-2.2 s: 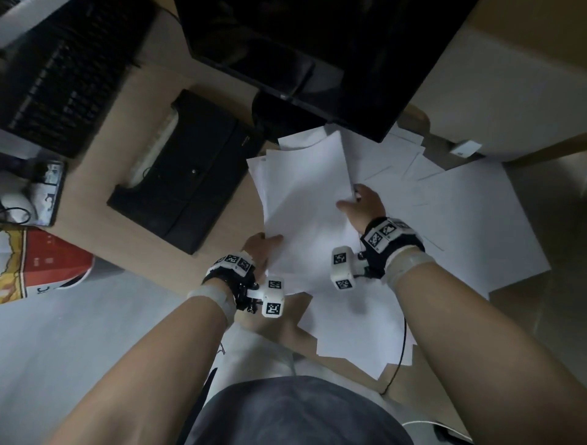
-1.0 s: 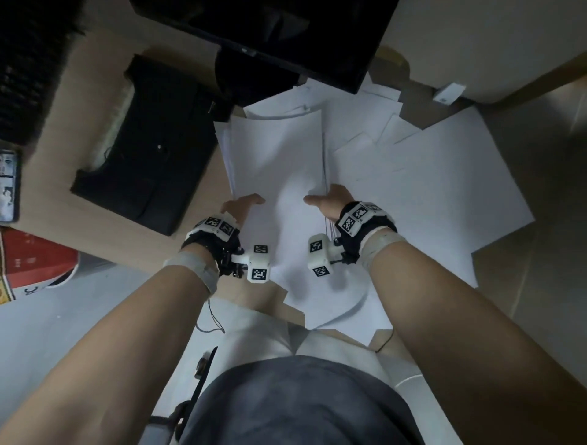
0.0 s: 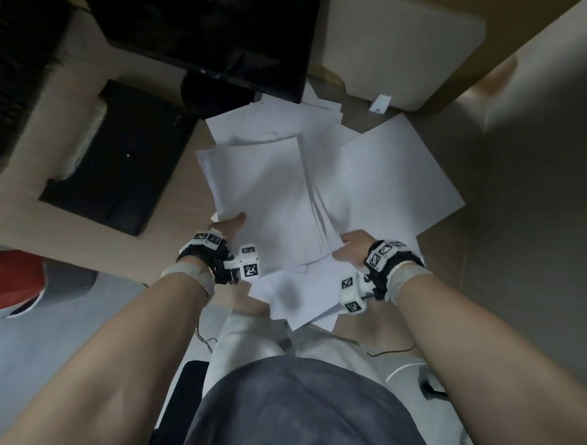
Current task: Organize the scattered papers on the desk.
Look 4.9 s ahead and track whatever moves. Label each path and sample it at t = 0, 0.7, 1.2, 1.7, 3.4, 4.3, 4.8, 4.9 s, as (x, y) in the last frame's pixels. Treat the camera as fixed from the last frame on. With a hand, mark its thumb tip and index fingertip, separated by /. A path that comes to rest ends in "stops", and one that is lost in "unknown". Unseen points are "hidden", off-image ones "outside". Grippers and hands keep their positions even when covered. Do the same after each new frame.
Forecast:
stack of white paper: (266, 206) (261, 213) (261, 211) (260, 208) (289, 120) (337, 183) (353, 177) (355, 175)
single white paper sheet: (341, 206) (327, 171) (226, 140) hidden hidden hidden hidden hidden
left hand: (244, 213)/(233, 223) (236, 217)/(218, 222) unknown
right hand: (336, 253)/(337, 247) (356, 135)/(350, 131) (286, 162)/(287, 174) (291, 203)/(323, 201) (336, 168)/(338, 167) (372, 203)/(379, 192) (382, 182)/(397, 162) (382, 178)/(397, 162)

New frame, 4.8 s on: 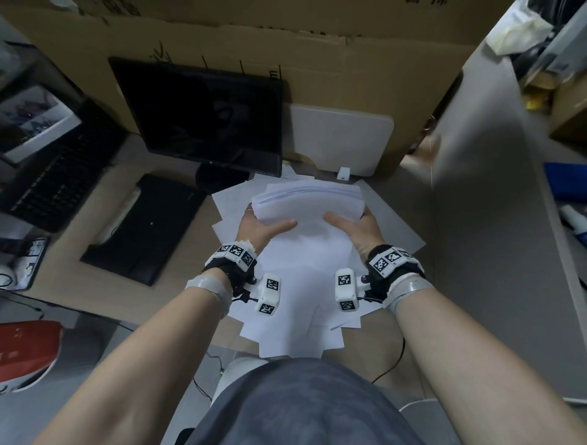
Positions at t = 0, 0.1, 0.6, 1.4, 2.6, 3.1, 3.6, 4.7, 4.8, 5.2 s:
stack of white paper: (307, 216) (308, 213) (308, 224) (309, 176) (304, 201) (296, 215) (298, 203) (306, 255) stops
left hand: (296, 220)/(271, 203) (294, 205)/(269, 198) (263, 191)/(260, 192) (289, 173)/(280, 163) (274, 195)/(274, 194) (262, 231)/(255, 227) (270, 222)/(260, 224) (257, 283)/(262, 285) (257, 271)/(262, 283) (272, 277)/(270, 283)
right hand: (324, 215)/(340, 204) (324, 212)/(339, 204) (325, 228)/(333, 217) (329, 183)/(331, 184) (329, 208)/(337, 203) (321, 236)/(325, 234) (309, 218)/(316, 222) (323, 279)/(334, 287) (323, 283)/(334, 290) (323, 279)/(334, 284)

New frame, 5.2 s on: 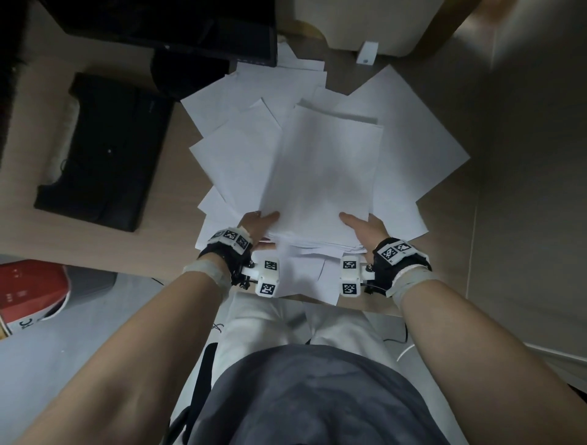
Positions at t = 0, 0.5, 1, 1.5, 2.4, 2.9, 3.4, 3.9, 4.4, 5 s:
stack of white paper: (321, 179) (326, 178) (318, 167) (246, 164) (245, 160) (228, 230) (206, 257) (199, 258) (177, 216) (359, 77)
left hand: (279, 214)/(276, 219) (289, 231)/(282, 224) (287, 205)/(279, 186) (228, 193)/(204, 184) (220, 179)/(218, 182) (219, 254)/(213, 259) (196, 279)/(197, 295) (197, 280)/(195, 281) (165, 242)/(163, 237) (331, 113)/(323, 110)
right hand: (342, 212)/(353, 215) (342, 221)/(351, 217) (344, 190)/(356, 183) (279, 173)/(301, 144) (272, 158)/(276, 149) (264, 220)/(268, 199) (237, 249)/(246, 218) (220, 256)/(239, 233) (212, 200)/(246, 206) (418, 106)/(406, 143)

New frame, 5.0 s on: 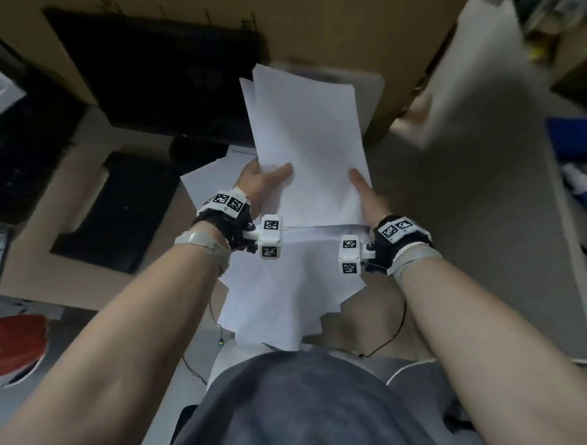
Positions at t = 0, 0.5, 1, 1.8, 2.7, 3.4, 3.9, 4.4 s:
stack of white paper: (310, 151) (283, 243) (296, 193) (349, 179) (288, 221) (307, 245) (243, 225) (220, 236)
left hand: (292, 172)/(288, 170) (269, 260)/(260, 268) (290, 220)/(283, 228) (332, 203)/(323, 211) (269, 229)/(263, 233) (290, 241)/(276, 234) (229, 249)/(230, 251) (228, 266)/(227, 273)
right hand: (348, 167)/(353, 196) (318, 258)/(336, 268) (340, 219)/(341, 213) (362, 200)/(372, 202) (308, 236)/(330, 245) (316, 267)/(338, 282) (280, 235)/(285, 228) (261, 231)/(274, 220)

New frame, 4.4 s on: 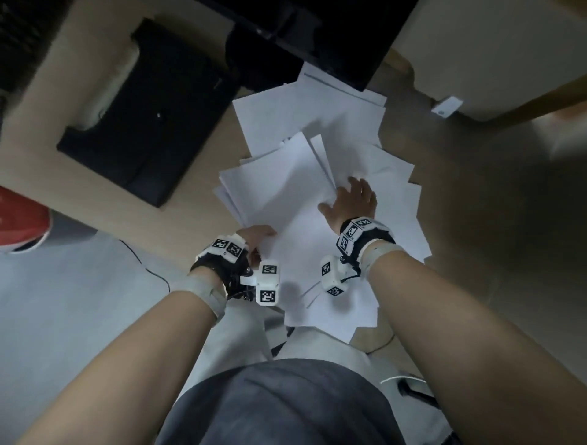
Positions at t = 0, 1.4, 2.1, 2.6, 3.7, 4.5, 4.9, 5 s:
stack of white paper: (286, 213) (387, 190) (253, 211) (255, 208) (246, 205) stops
fanned bunch of white sheets: hidden hidden (365, 241) (357, 246) (567, 201) (314, 182) (258, 206) (253, 202)
left hand: (276, 236)/(272, 243) (252, 181)/(246, 179) (222, 206)/(206, 201) (253, 211)/(222, 187) (465, 224)/(419, 202) (258, 173)/(246, 188) (198, 201)/(193, 203) (195, 206)/(191, 202)
right hand: (323, 204)/(339, 192) (404, 216)/(422, 221) (315, 220)/(333, 213) (371, 268)/(403, 275) outside (377, 186)/(375, 189) (323, 218)/(330, 213) (321, 214)/(325, 208)

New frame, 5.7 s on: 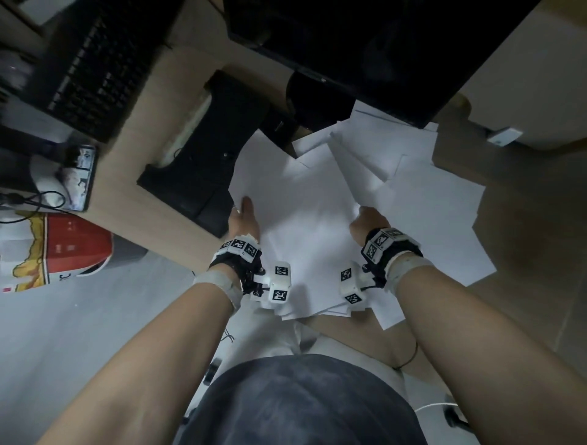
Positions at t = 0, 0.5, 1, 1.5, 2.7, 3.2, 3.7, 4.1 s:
fanned bunch of white sheets: (298, 225) (305, 249) (304, 258) (318, 264) hidden hidden hidden hidden
loose bunch of white sheets: (431, 225) (431, 225) (431, 225) (431, 225) (424, 232) (420, 238) (404, 233) (463, 217)
left hand: (246, 200)/(245, 209) (257, 208)/(250, 211) (280, 195)/(240, 193) (255, 232)/(252, 234) (307, 221)/(283, 205) (345, 240)/(326, 218) (330, 225)/(315, 215) (351, 245)/(342, 233)
right hand: (361, 222)/(363, 210) (330, 226)/(345, 208) (327, 245)/(348, 236) (362, 258)/(369, 258) (400, 246)/(439, 243) (445, 240)/(468, 251) (420, 241)/(431, 245) (493, 236)/(495, 248)

